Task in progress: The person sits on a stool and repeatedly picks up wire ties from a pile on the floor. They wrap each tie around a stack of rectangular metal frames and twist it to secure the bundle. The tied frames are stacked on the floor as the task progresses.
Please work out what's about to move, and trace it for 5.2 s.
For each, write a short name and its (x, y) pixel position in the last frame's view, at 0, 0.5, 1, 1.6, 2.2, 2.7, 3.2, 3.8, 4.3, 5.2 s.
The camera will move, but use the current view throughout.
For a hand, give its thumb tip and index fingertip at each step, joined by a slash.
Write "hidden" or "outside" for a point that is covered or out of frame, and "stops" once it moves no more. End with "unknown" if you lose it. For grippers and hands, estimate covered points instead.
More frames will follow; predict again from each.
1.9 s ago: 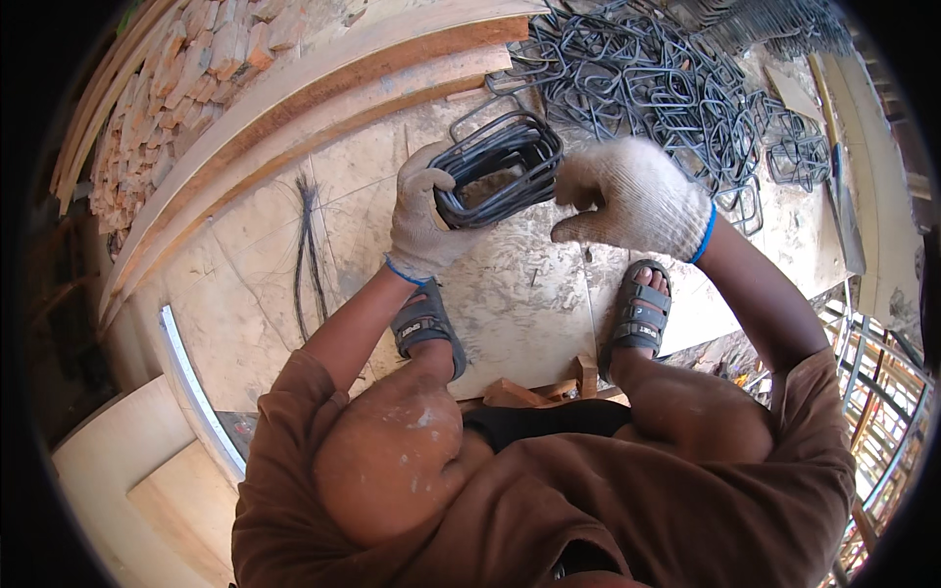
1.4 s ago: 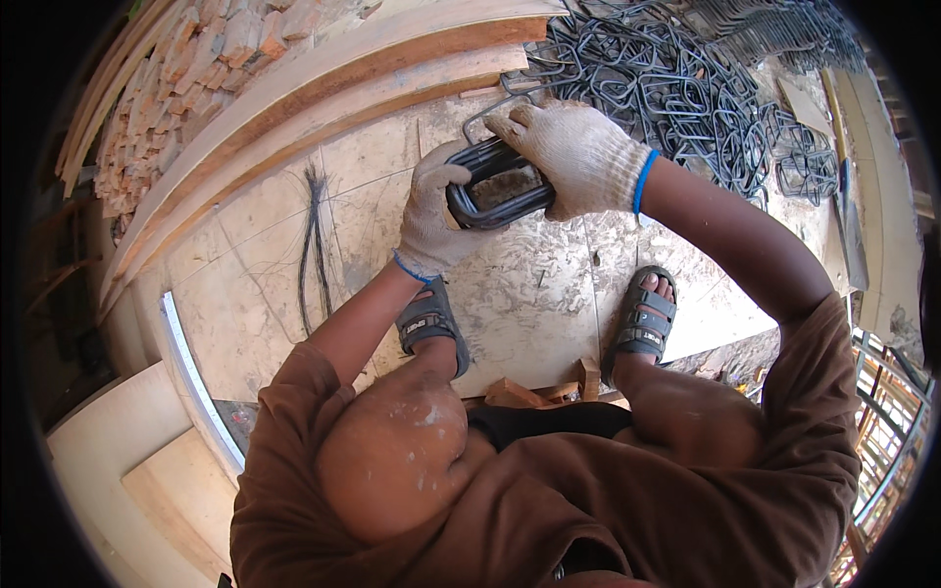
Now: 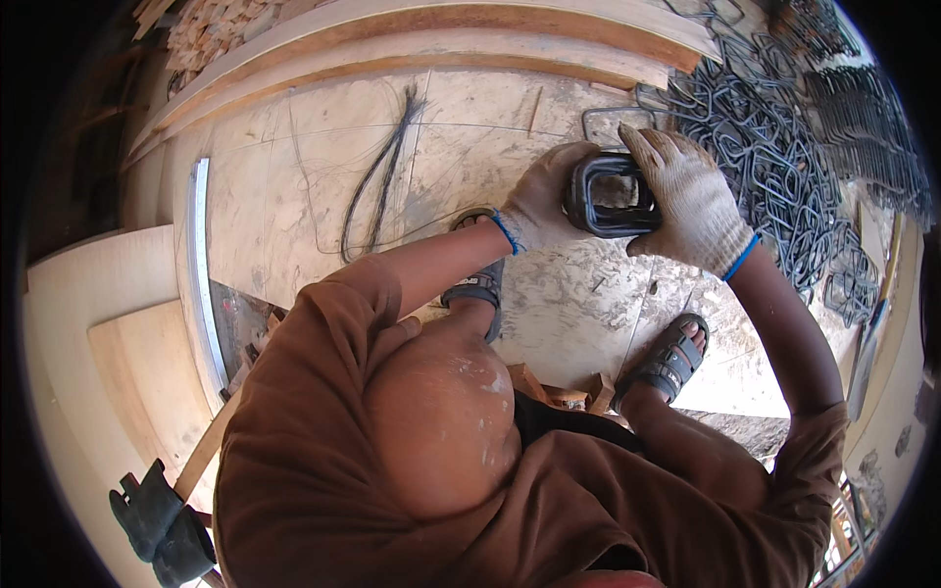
stack of rectangular metal frames: (613, 193) (615, 191) (614, 172) (610, 189) (611, 187) (613, 188) (609, 189) (609, 190) (606, 184) (626, 191)
long thin wire tie: (416, 229) (416, 229) (416, 229) (406, 220) (398, 213) (316, 109) (365, 127) (620, 268) (651, 251) (645, 224)
looped bundle of wire ties: (381, 173) (381, 173) (381, 173) (381, 173) (381, 173) (415, 168) (332, 116) stops
left hand: (606, 227)/(595, 149) (607, 227)/(594, 149) (590, 226)/(571, 137) (441, 238)/(437, 202) (441, 224)/(440, 222) (215, 61)/(225, 62) unknown
right hand: (645, 232)/(626, 123) (640, 219)/(623, 120) (640, 195)/(621, 101) (640, 208)/(617, 123) (644, 208)/(619, 120) (645, 215)/(623, 124) (643, 214)/(618, 123) (630, 207)/(615, 124) (625, 213)/(622, 113) (628, 232)/(650, 128)

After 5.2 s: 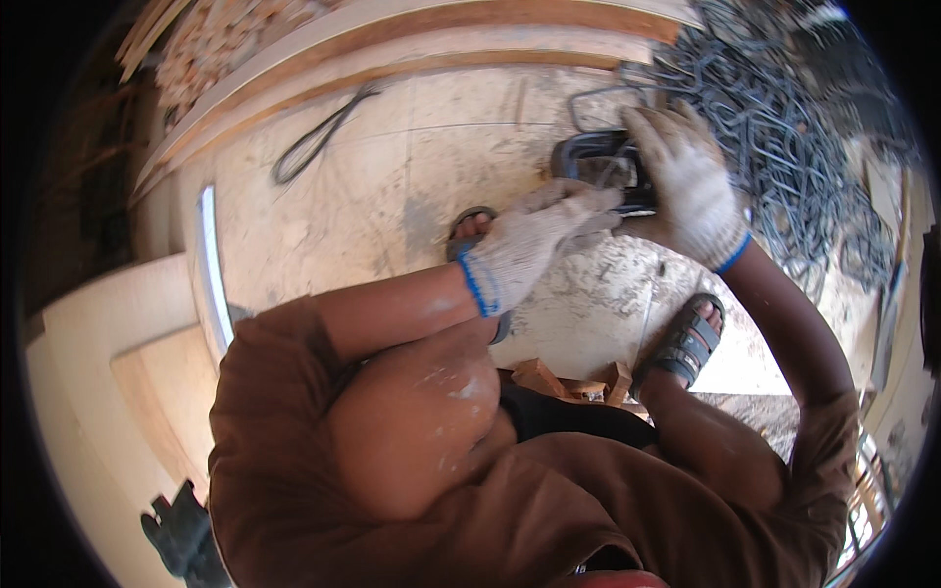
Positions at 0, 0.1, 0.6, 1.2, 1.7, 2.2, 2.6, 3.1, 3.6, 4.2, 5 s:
long thin wire tie: (595, 206) (594, 202) (588, 206) (597, 193) (599, 195) (592, 186) (590, 195) (608, 187) (558, 233) (526, 259) hidden
left hand: (584, 193)/(599, 196) (588, 192)/(601, 195) (577, 191)/(596, 188) (578, 194)/(595, 191) (579, 208)/(592, 202) (574, 192)/(592, 193) (578, 193)/(594, 192) (583, 209)/(593, 214) (576, 201)/(592, 200) (598, 186)/(599, 203) (578, 179)/(597, 174)
right hand: (619, 215)/(623, 105) (625, 219)/(642, 116) (633, 199)/(593, 170) (608, 177)/(596, 155) (618, 170)/(609, 146) (619, 182)/(600, 149) (610, 189)/(590, 158) (653, 151)/(645, 138) (642, 175)/(626, 127) (553, 292)/(531, 259) (691, 56)/(700, 48)

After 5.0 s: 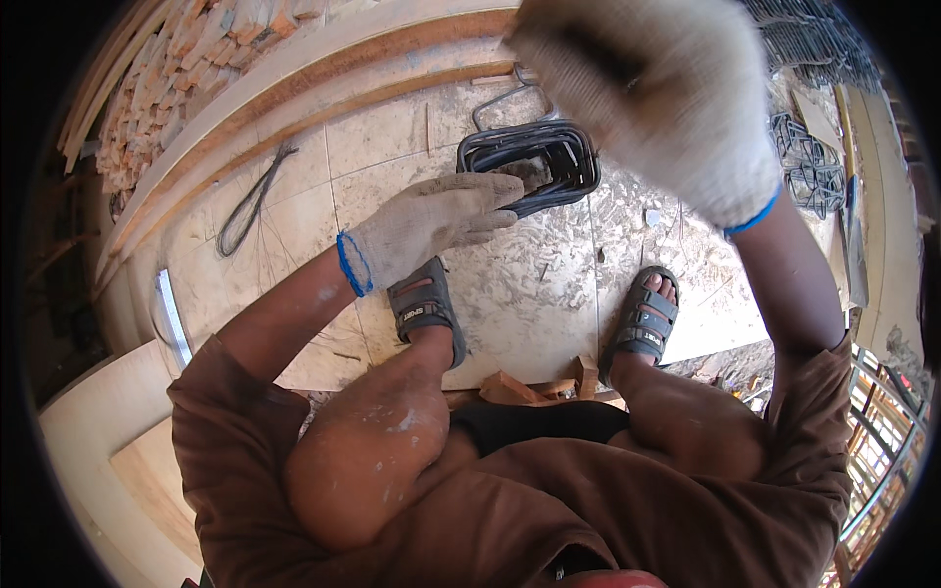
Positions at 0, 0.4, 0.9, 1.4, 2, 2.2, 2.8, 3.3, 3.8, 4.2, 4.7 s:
stack of rectangular metal frames: (528, 166) (527, 165) (533, 168) (533, 172) (527, 169) (521, 171) (521, 173) (520, 179) (523, 175) (524, 184) (515, 182)
long thin wire tie: hidden hidden (706, 93) (655, 123) (476, 33) (451, 64) (439, 85) (419, 151) (430, 153) (419, 139) (422, 91)
left hand: (482, 192)/(506, 181) (504, 229)/(515, 199) (510, 242)/(519, 203) (513, 252)/(519, 207) (509, 243)/(510, 191) (507, 243)/(510, 191) (510, 240)/(513, 191) (509, 248)/(506, 213) (504, 247)/(512, 209) (505, 263)/(515, 225) (499, 264)/(512, 222)

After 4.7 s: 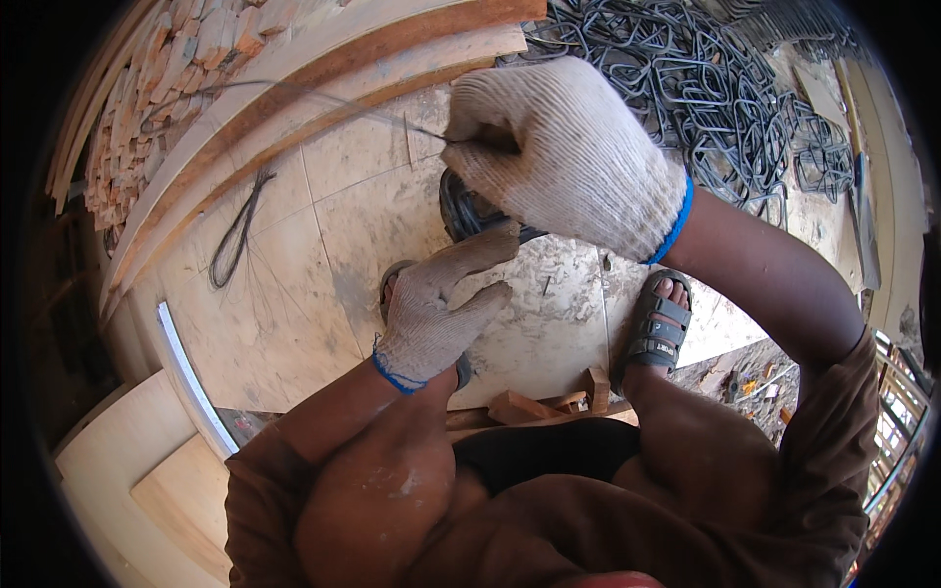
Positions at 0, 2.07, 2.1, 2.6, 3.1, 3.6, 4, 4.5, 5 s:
stack of rectangular metal frames: (503, 200) (506, 210) (505, 211) (507, 195) (508, 186) (508, 181) (513, 184) (508, 188) (513, 200)
long thin wire tie: (375, 115) (398, 81) (398, 80) (416, 127) (387, 246) (391, 135) (468, 97) (376, 208) (345, 168)
left hand: (493, 293)/(504, 246) (496, 318)/(496, 290) (496, 319)/(495, 290) (494, 303)/(494, 271) (498, 305)/(488, 273) (486, 290)/(476, 265) (493, 295)/(489, 266) (495, 297)/(494, 271) (488, 295)/(499, 264)
right hand: (457, 150)/(468, 132) (510, 182)/(506, 160) (509, 181)/(505, 159) (517, 181)/(525, 167) (504, 202)/(511, 194) (487, 203)/(500, 195) (507, 201)/(507, 193) (497, 200)/(515, 191) (409, 175)/(425, 153)

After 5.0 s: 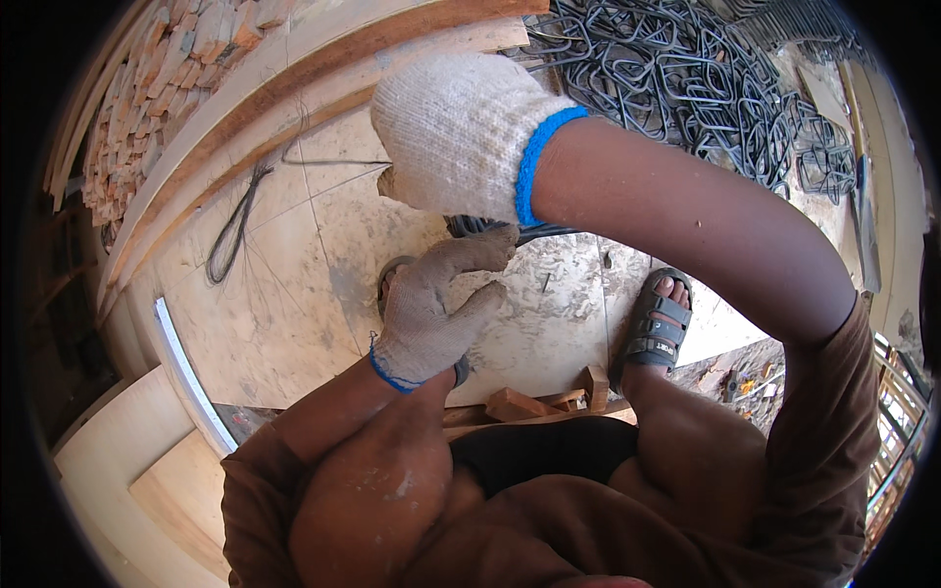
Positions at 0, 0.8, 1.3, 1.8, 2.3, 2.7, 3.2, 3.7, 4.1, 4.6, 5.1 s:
long thin wire tie: (341, 162) (376, 103) (378, 88) (393, 138) (374, 73) (352, 137) (338, 156) (367, 170) (359, 183) (492, 74) (423, 127)
right hand: (407, 170)/(424, 147) (443, 165)/(449, 150) (474, 155)/(467, 129) (483, 175)/(492, 156) (460, 150)/(484, 127) (432, 184)/(443, 165) (439, 171)/(440, 161) (480, 193)/(483, 178) (470, 214)/(471, 194) (508, 173)/(500, 163) (523, 191)/(503, 178)

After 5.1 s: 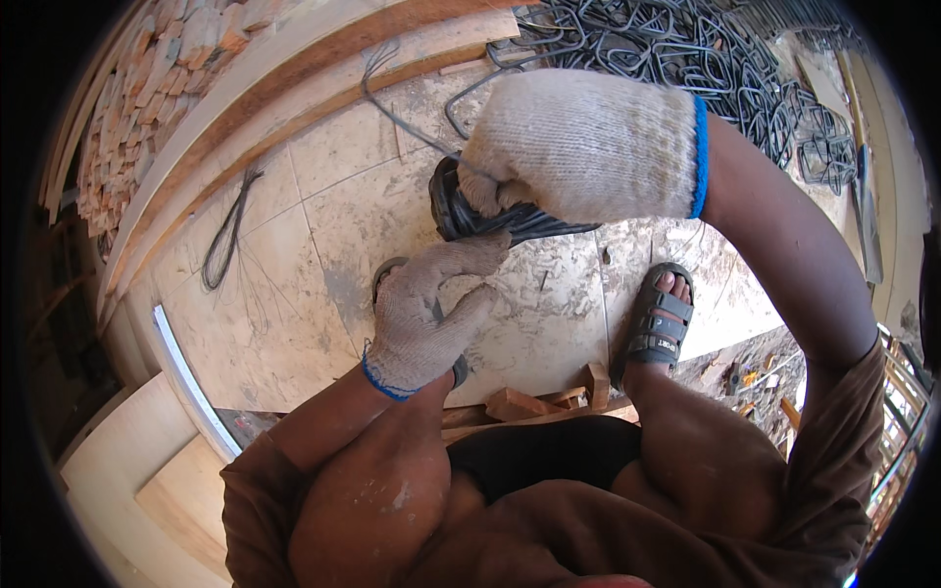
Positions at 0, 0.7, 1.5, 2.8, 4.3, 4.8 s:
long thin wire tie: (407, 126) (501, 155) (612, 204) (645, 175) (639, 169) (629, 174)
left hand: (470, 293)/(480, 258) (470, 292)/(478, 256) (493, 288)/(502, 256) (449, 171)/(456, 163) (461, 177)/(447, 160) (464, 169)/(451, 165)
right hand: (515, 190)/(494, 177) (509, 175)/(489, 171) (545, 183)/(498, 185) (554, 162)/(521, 159) (544, 162)/(516, 163) (535, 165)/(511, 163)

